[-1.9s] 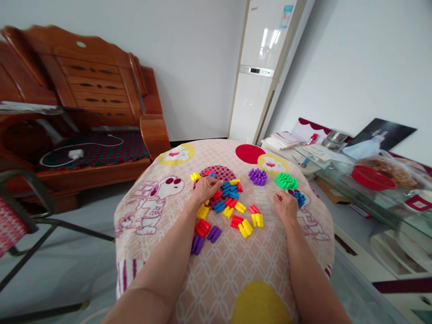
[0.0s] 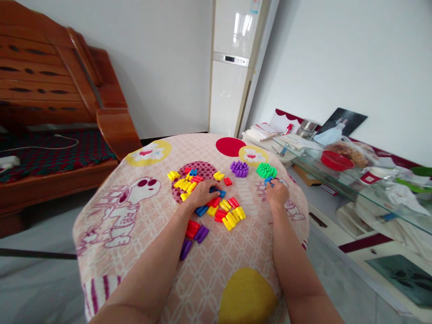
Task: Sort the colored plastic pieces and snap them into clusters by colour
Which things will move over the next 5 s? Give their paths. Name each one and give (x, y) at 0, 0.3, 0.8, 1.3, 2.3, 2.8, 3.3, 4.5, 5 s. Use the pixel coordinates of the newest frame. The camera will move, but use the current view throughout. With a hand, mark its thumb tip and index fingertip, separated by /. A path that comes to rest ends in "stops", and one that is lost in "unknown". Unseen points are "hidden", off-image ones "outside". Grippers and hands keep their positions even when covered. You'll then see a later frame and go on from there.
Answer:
blue plastic piece: (194, 173) (194, 173) (194, 173) (196, 172) (228, 188) (273, 181) hidden (270, 181) (267, 182)
left hand: (219, 193)/(222, 192) (219, 193)/(222, 192) (218, 192)/(222, 190) (199, 179)/(202, 177) (226, 189)/(228, 186) (208, 180)/(211, 177) (209, 180)/(213, 178) (209, 181)/(213, 180) (204, 180)/(210, 177)
right hand: (268, 183)/(268, 183) (270, 184)/(271, 185) (270, 184)/(272, 184) (260, 182)/(260, 182) (233, 189)/(232, 191) (277, 177)/(276, 180) unknown

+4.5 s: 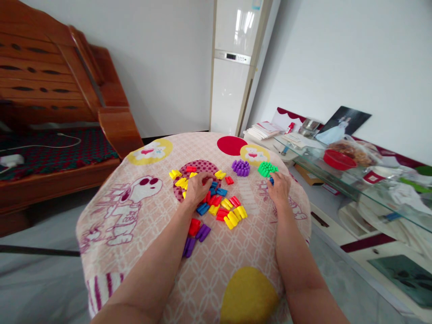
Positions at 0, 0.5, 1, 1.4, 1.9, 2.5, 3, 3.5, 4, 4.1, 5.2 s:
blue plastic piece: (214, 184) (214, 184) (214, 184) (224, 189) (251, 192) (266, 185) (271, 184) hidden hidden hidden hidden
blue plastic piece: (213, 191) (213, 191) (213, 191) (213, 191) (213, 191) (212, 190) (216, 188) (219, 186) (229, 188) (234, 188) (276, 184)
left hand: (211, 180)/(214, 179) (206, 179)/(211, 175) (214, 188)/(219, 183) (222, 190)/(225, 183) (211, 183)/(216, 180) (214, 194)/(220, 190) (212, 194)/(219, 191) (218, 186)/(222, 183) (227, 192)/(224, 189) (226, 191)/(225, 190) (218, 186)/(222, 184)
right hand: (270, 180)/(269, 175) (261, 180)/(259, 176) (226, 192)/(221, 185) (226, 192)/(223, 190) (255, 192)/(251, 187) (267, 188)/(263, 183) (275, 187)/(274, 185) (245, 187)/(242, 187) (232, 191)/(230, 190) (240, 186)/(238, 185) (280, 183)/(279, 183)

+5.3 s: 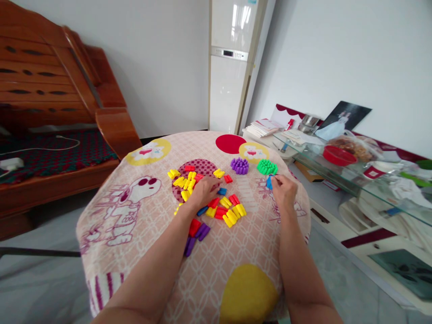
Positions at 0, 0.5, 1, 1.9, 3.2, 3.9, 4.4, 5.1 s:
blue plastic piece: (222, 192) (226, 191) (242, 189) (273, 182) hidden hidden hidden hidden
blue plastic piece: (203, 211) (203, 211) (203, 211) (203, 211) (216, 188) (282, 185) hidden hidden
left hand: (217, 188)/(224, 185) (223, 192)/(226, 188) (223, 187)/(225, 183) (215, 182)/(218, 180) (188, 173)/(191, 170) (191, 175)/(192, 172) (190, 174)/(192, 171) (175, 175)/(177, 171)
right hand: (272, 178)/(270, 180) (230, 193)/(223, 187) (244, 192)/(239, 184) (276, 184)/(275, 185) (218, 192)/(216, 190) (289, 184)/(288, 187) (290, 181)/(284, 187) (254, 182)/(253, 187)

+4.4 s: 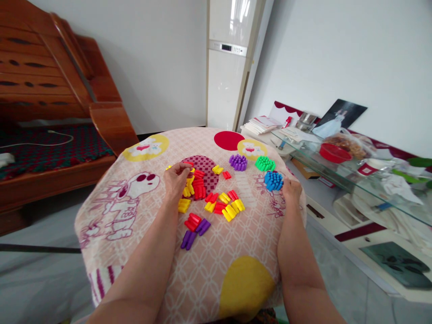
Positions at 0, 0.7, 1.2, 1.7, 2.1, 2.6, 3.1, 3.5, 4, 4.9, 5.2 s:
purple plastic piece: (203, 227) (203, 227) (200, 226) (196, 225) (197, 210) (237, 163) (233, 163) hidden hidden hidden hidden
purple plastic piece: (188, 240) (188, 240) (188, 240) (188, 240) (188, 240) (188, 240) (188, 240) (183, 243) (183, 222) (240, 177) (252, 167)
red plastic piece: (193, 221) (193, 221) (187, 220) (179, 218) stops
left hand: (189, 170)/(190, 168) (173, 171)/(176, 168) stops
right hand: (286, 177)/(281, 183) (252, 178)/(251, 183) (189, 244)/(187, 233) (194, 235)/(191, 229) (200, 211)/(198, 214) (235, 165)/(234, 165) (228, 167)/(227, 166) (182, 241)/(183, 239) (184, 218)/(184, 221) unknown

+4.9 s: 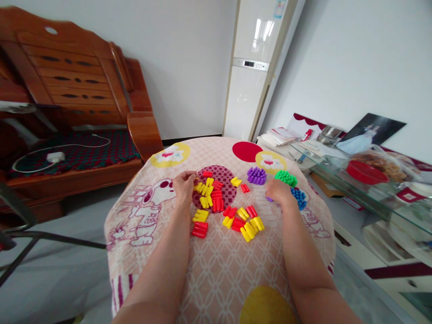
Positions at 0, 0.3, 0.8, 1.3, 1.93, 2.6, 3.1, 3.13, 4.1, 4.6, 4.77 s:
purple plastic piece: (259, 190) (271, 181) (267, 179) hidden hidden hidden hidden hidden hidden hidden hidden
yellow plastic piece: (257, 224) (257, 224) (257, 224) (257, 224) (257, 224) (249, 234) (257, 205) (256, 208) (264, 189) stops
red plastic piece: (229, 212) (229, 212) (229, 212) (228, 211) (211, 218) stops
left hand: (195, 176)/(196, 173) (195, 176)/(196, 173) (195, 177)/(196, 173) (194, 176)/(196, 173) (195, 177)/(197, 174) (195, 177)/(197, 174) (195, 177)/(196, 173) (195, 177)/(196, 173) (192, 180)/(194, 178) (201, 187)/(201, 183) (201, 183)/(201, 180)

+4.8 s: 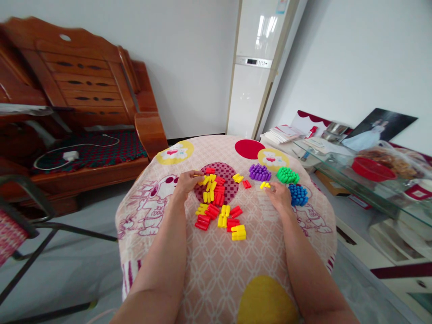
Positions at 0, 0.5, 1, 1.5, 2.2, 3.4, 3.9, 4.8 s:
yellow plastic piece: (204, 181) (236, 192) (259, 187) (262, 186) hidden hidden hidden hidden
yellow plastic piece: (198, 174) (198, 174) (198, 174) (198, 175) (228, 175) (260, 190) (261, 187) (263, 190)
left hand: (204, 179)/(203, 176) (239, 191)/(239, 184) (201, 172)/(201, 169) (199, 179)/(197, 171) (227, 175)/(226, 173) (234, 185)/(236, 182) stops
right hand: (267, 188)/(269, 185) (239, 196)/(234, 186) (261, 188)/(261, 189) (263, 188)/(266, 188) (253, 187)/(251, 188) (267, 185)/(268, 188) (256, 188)/(258, 182) (276, 179)/(271, 185)

